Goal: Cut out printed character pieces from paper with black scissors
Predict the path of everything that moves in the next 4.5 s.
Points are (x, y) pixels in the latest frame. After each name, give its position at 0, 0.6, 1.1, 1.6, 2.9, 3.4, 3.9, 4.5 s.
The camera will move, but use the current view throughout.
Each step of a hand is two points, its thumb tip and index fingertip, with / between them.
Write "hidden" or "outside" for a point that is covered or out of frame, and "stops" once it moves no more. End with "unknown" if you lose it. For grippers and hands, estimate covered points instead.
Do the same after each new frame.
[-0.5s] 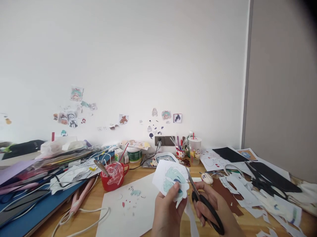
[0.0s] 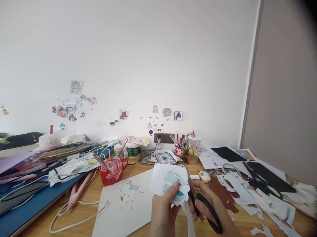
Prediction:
black-handled scissors: (196, 196) (198, 197) (198, 198) (200, 198) (202, 199) (202, 201) (202, 203) (202, 205)
white paper with teal character print: (171, 182) (170, 183) (168, 182) (168, 180) (167, 177) (165, 176) (165, 174) (166, 173)
left hand: (178, 180)/(174, 178) (178, 180)/(175, 174) (176, 180)/(172, 171) (174, 181)/(172, 171) (175, 180)/(174, 176) stops
right hand: (190, 196)/(191, 193) (189, 196)/(194, 193) (189, 201)/(194, 193) (192, 202)/(195, 194) (198, 209)/(196, 194) (199, 212)/(196, 195) (200, 215)/(197, 198) (196, 218)/(197, 199)

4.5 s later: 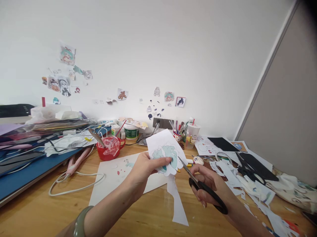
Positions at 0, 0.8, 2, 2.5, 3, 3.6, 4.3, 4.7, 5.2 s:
white paper with teal character print: (165, 153) (166, 153) (167, 153) (169, 154) (169, 154) stops
right hand: (191, 195)/(193, 179) (192, 197)/(192, 182) (192, 199)/(191, 183) (191, 199)/(191, 183) (191, 199)/(192, 182) (191, 200)/(191, 185) stops

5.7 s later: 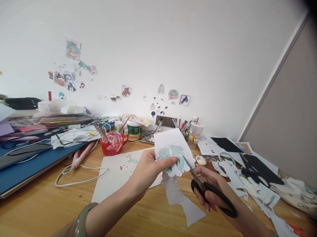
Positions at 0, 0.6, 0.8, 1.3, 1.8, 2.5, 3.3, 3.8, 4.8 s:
white paper with teal character print: (173, 153) (173, 153) (173, 153) (174, 155) (176, 155) (174, 155) (171, 161) (171, 161) (171, 166)
left hand: (178, 158)/(179, 161) (178, 157)/(180, 160) (179, 158)/(180, 163) (180, 160)/(179, 165) (180, 159)/(180, 164) (179, 159)/(179, 164) (180, 164)/(180, 167) (181, 165)/(179, 166) (183, 167)/(181, 166)
right hand: (204, 193)/(197, 182) (205, 197)/(196, 182) (209, 197)/(196, 182) (199, 199)/(193, 183) (194, 198)/(192, 183) (203, 197)/(195, 184) (206, 194)/(194, 181) (211, 196)/(195, 181) (206, 191)/(195, 181)

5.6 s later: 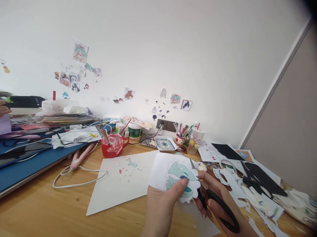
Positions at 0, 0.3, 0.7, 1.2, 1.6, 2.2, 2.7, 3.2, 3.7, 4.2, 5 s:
black-handled scissors: (205, 193) (206, 194) (205, 194) (204, 196) (204, 195) (205, 196) (204, 198) stops
white paper with teal character print: (174, 177) (173, 174) (172, 169) (171, 166) (170, 169) (171, 167) (172, 161) (175, 159) (173, 160) stops
left hand: (187, 175)/(186, 175) (184, 174)/(184, 176) (180, 173)/(181, 175) (177, 169)/(178, 170) (178, 171)/(180, 173) (177, 172)/(179, 173) (172, 165)/(174, 171) (173, 160)/(175, 165) (172, 163)/(174, 169) (172, 163)/(174, 170) (172, 162)/(174, 167)
right hand: (209, 203)/(196, 188) (208, 202)/(196, 189) (206, 203)/(197, 190) (204, 206)/(198, 190) (207, 205)/(196, 190) (206, 205)/(198, 190) (207, 210)/(196, 192) (206, 213)/(195, 193) (204, 210)/(196, 193) (206, 209)/(196, 194) (207, 213)/(196, 193)

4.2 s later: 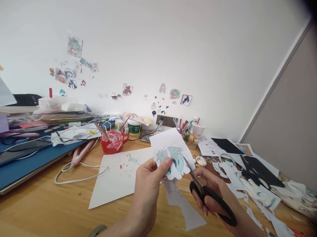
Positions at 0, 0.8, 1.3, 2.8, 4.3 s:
white paper with teal character print: (171, 155) (173, 154) (177, 152) (175, 148) (178, 152)
left hand: (171, 157)/(174, 164) (172, 156)/(174, 161) (175, 152)/(175, 156) (173, 150)/(175, 152) (177, 155)/(178, 158)
right hand: (206, 201)/(196, 186) (207, 204)/(196, 186) (205, 208)/(196, 189) (207, 202)/(196, 187) (203, 201)/(196, 185)

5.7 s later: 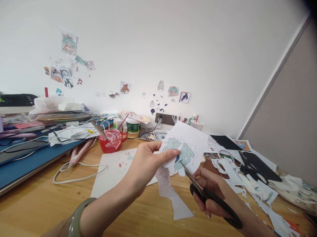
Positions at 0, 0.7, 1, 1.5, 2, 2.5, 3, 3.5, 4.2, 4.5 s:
white paper with teal character print: (183, 149) (182, 149) (180, 149) (175, 152) (171, 154) (174, 153) (173, 153) (175, 151) (177, 152) (178, 151)
left hand: (179, 150)/(178, 154) (178, 151)/(177, 155) (178, 151)/(177, 155) (173, 155)/(174, 160) (172, 159)/(174, 161) (172, 157)/(174, 160) (172, 156)/(175, 160) (173, 154)/(175, 159) (176, 154)/(176, 157) (177, 154)/(176, 158)
right hand: (205, 205)/(195, 187) (206, 207)/(196, 187) (209, 204)/(196, 186) (204, 206)/(197, 186) (196, 202)/(195, 182) (200, 207)/(196, 184) (199, 204)/(196, 183) (197, 204)/(195, 184) (207, 202)/(197, 183) (205, 204)/(196, 186)

